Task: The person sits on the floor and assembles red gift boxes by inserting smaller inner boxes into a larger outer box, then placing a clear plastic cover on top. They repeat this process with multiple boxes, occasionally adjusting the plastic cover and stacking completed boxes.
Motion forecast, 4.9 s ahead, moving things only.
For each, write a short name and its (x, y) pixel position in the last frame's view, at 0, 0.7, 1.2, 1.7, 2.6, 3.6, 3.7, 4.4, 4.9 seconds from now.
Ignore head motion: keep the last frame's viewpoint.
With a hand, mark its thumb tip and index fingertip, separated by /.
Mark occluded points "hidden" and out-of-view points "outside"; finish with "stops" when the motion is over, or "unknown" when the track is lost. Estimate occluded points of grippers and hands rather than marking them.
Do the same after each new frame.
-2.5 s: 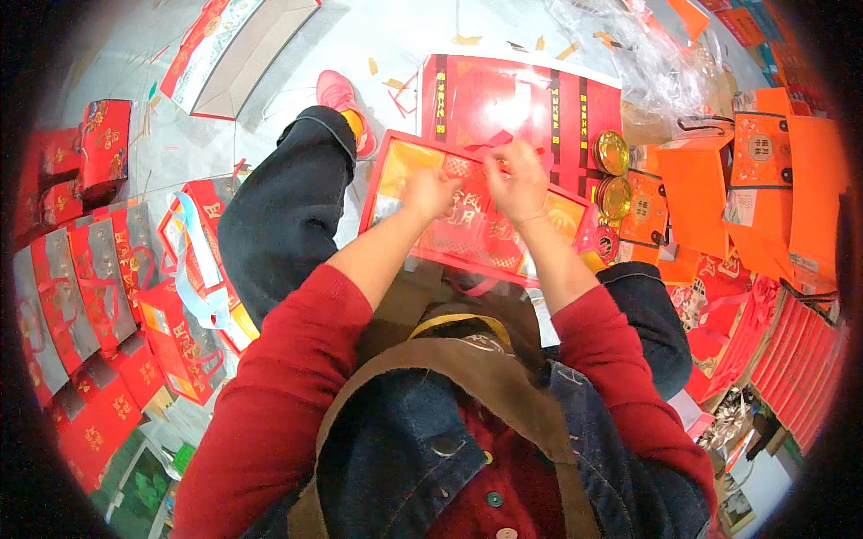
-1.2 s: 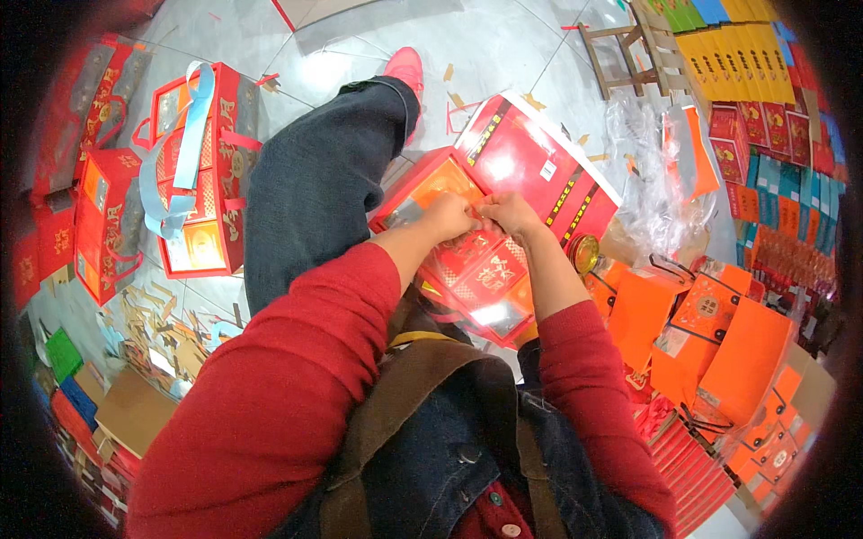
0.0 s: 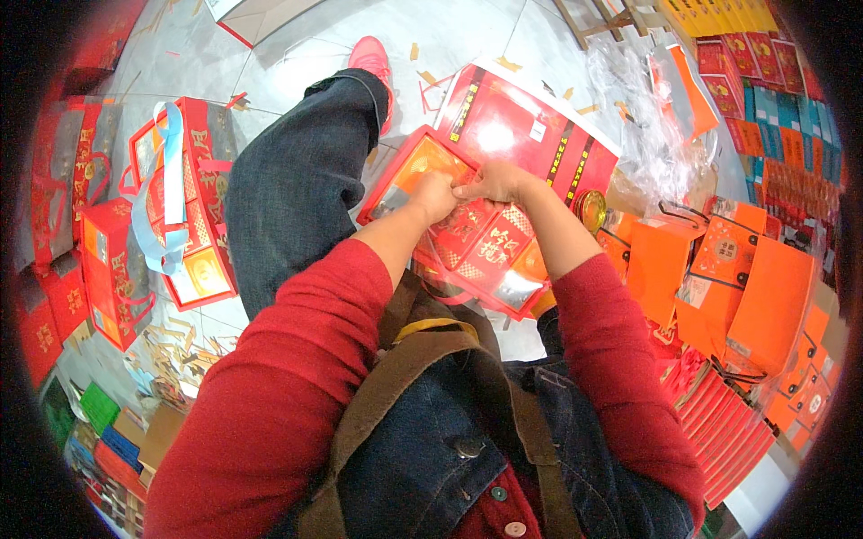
right hand: (455, 191)/(482, 198) (470, 184)/(495, 180) (494, 202)/(499, 193) (505, 199)/(517, 192) (516, 218)/(526, 204) (519, 239)/(537, 219) (514, 238)/(533, 216) (507, 223)/(519, 201) (494, 224)/(518, 197)

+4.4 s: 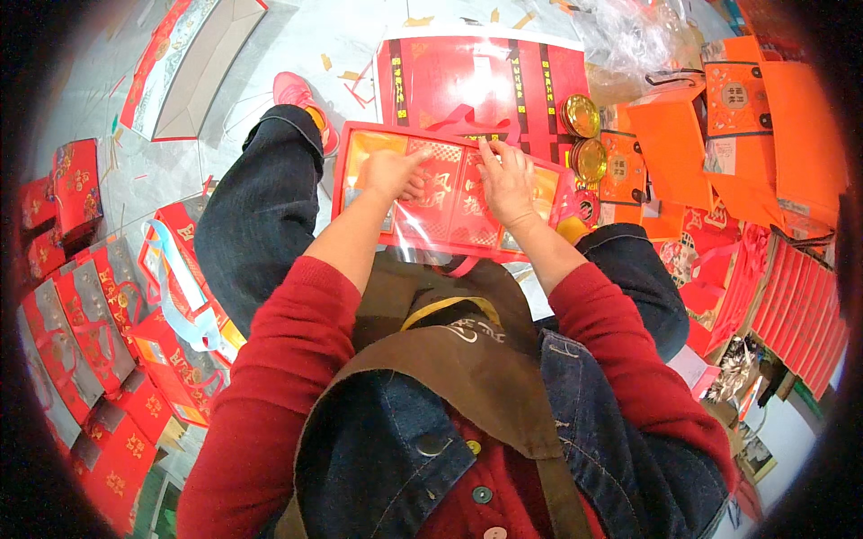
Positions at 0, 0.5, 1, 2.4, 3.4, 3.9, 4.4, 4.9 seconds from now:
left hand: (430, 152)/(418, 175) (430, 151)/(418, 177) (425, 151)/(413, 176) (445, 128)/(421, 134) (396, 144)/(370, 132) (381, 148)/(368, 121) (377, 146)/(367, 128) (378, 141)/(369, 129)
right hand: (481, 171)/(480, 144) (470, 178)/(478, 140) (503, 190)/(526, 154) (473, 134)/(488, 154) (491, 164)/(514, 154) (435, 160)/(453, 125) (405, 148)/(416, 133) (392, 149)/(401, 136)

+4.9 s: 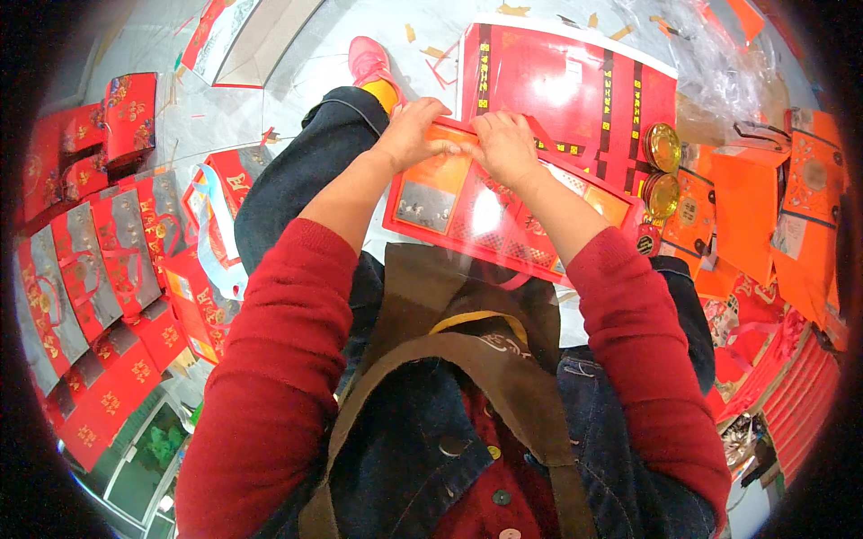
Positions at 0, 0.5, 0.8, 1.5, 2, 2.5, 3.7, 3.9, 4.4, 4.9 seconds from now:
red gift box with inner boxes: (510, 201) (514, 206) (513, 206) (515, 202) (514, 201) (542, 162) (539, 156) stops
clear plastic cover: (507, 209) (511, 214) (511, 213) (512, 209) (511, 207) (539, 170) (536, 163) stops
left hand: (451, 129)/(443, 115) (464, 151)/(470, 115) (463, 196)/(475, 153) (466, 257)/(490, 204) (445, 251)/(466, 205) (446, 201)/(465, 160) (429, 187)/(444, 148) (427, 182)/(445, 145) (430, 188)/(446, 149) (429, 177)/(447, 156)
right hand: (464, 140)/(476, 128) (510, 183)/(516, 143) (525, 214)/(535, 172) (506, 270)/(525, 218) (546, 273)/(545, 238) (584, 244)/(592, 201) (495, 195)/(486, 163) (495, 194)/(487, 162) (468, 193)/(472, 170) (462, 193)/(465, 164)

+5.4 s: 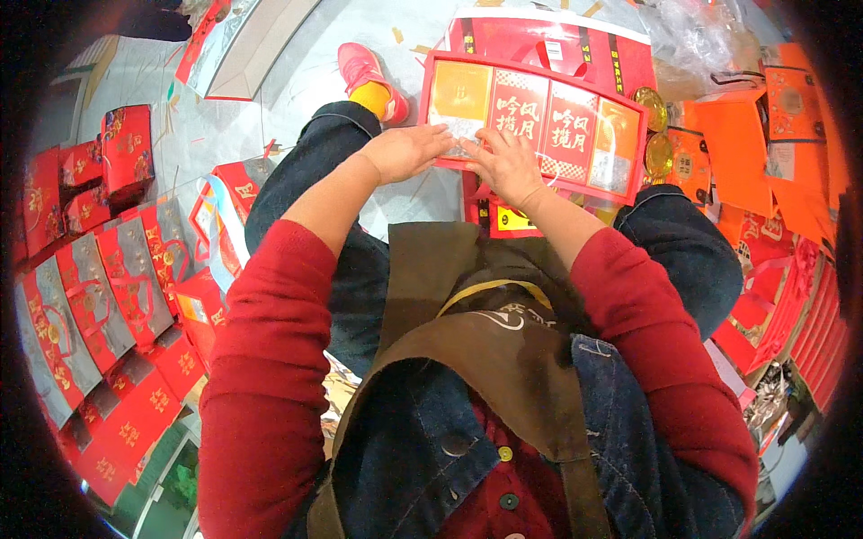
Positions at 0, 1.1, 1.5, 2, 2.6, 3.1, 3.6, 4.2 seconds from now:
left hand: (433, 159)/(454, 139) (438, 160)/(445, 142) (430, 160)/(449, 138) (431, 157)/(445, 132) (414, 138)/(402, 119) (429, 146)/(434, 144) (427, 137)/(430, 131) (433, 129)/(434, 123)
right hand: (472, 169)/(464, 141) (467, 161)/(464, 145) (475, 167)/(459, 138) (479, 162)/(456, 135) (470, 160)/(467, 132) (448, 164)/(451, 129) (442, 146)/(444, 119) (441, 137)/(442, 124)

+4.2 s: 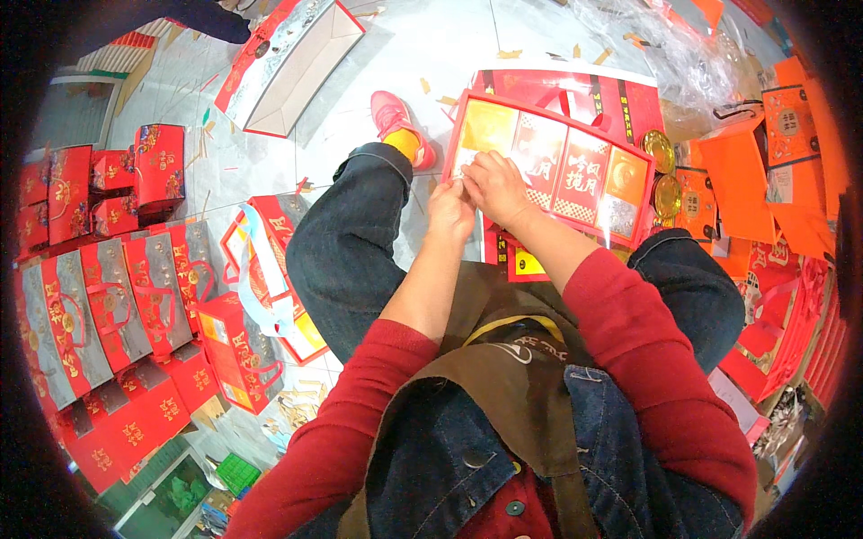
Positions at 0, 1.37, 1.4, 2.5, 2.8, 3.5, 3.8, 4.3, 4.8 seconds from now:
left hand: (458, 177)/(460, 172) (469, 189)/(476, 177) (470, 189)/(476, 176) (529, 199)/(544, 180) (537, 197)/(549, 181) (531, 226)/(558, 179) (528, 232)/(549, 179) (530, 226)/(550, 178) (533, 224)/(552, 180)
right hand: (466, 185)/(467, 173) (506, 198)/(503, 188) (510, 199)/(507, 189) (569, 222)/(571, 202) (598, 224)/(597, 207) (620, 240)/(630, 204) (631, 233)/(631, 234) (614, 240)/(617, 243) (623, 231)/(627, 227)

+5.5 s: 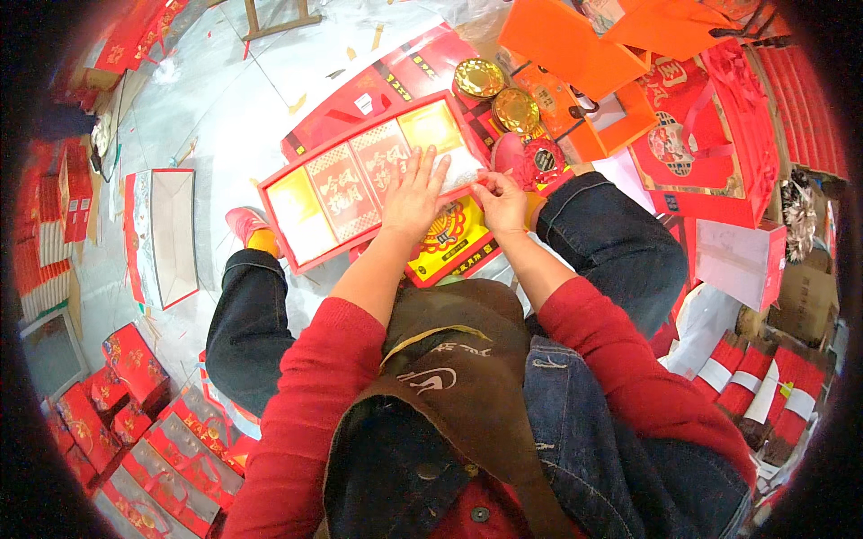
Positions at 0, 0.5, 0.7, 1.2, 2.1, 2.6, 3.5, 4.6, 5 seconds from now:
left hand: (445, 200)/(446, 158) (445, 198)/(448, 161) (448, 199)/(448, 160) (448, 200)/(449, 161) (398, 218)/(404, 185) (360, 242)/(358, 213) (342, 223)/(350, 226) (333, 233)/(335, 240) (333, 230)/(336, 241)
right hand: (474, 187)/(480, 177) (490, 171)/(495, 167) (491, 171)/(492, 173) (480, 174)/(484, 160) (474, 188)/(464, 177) (409, 215)/(390, 203) (400, 204)/(393, 210) (376, 204)/(382, 222) (379, 203)/(378, 215)

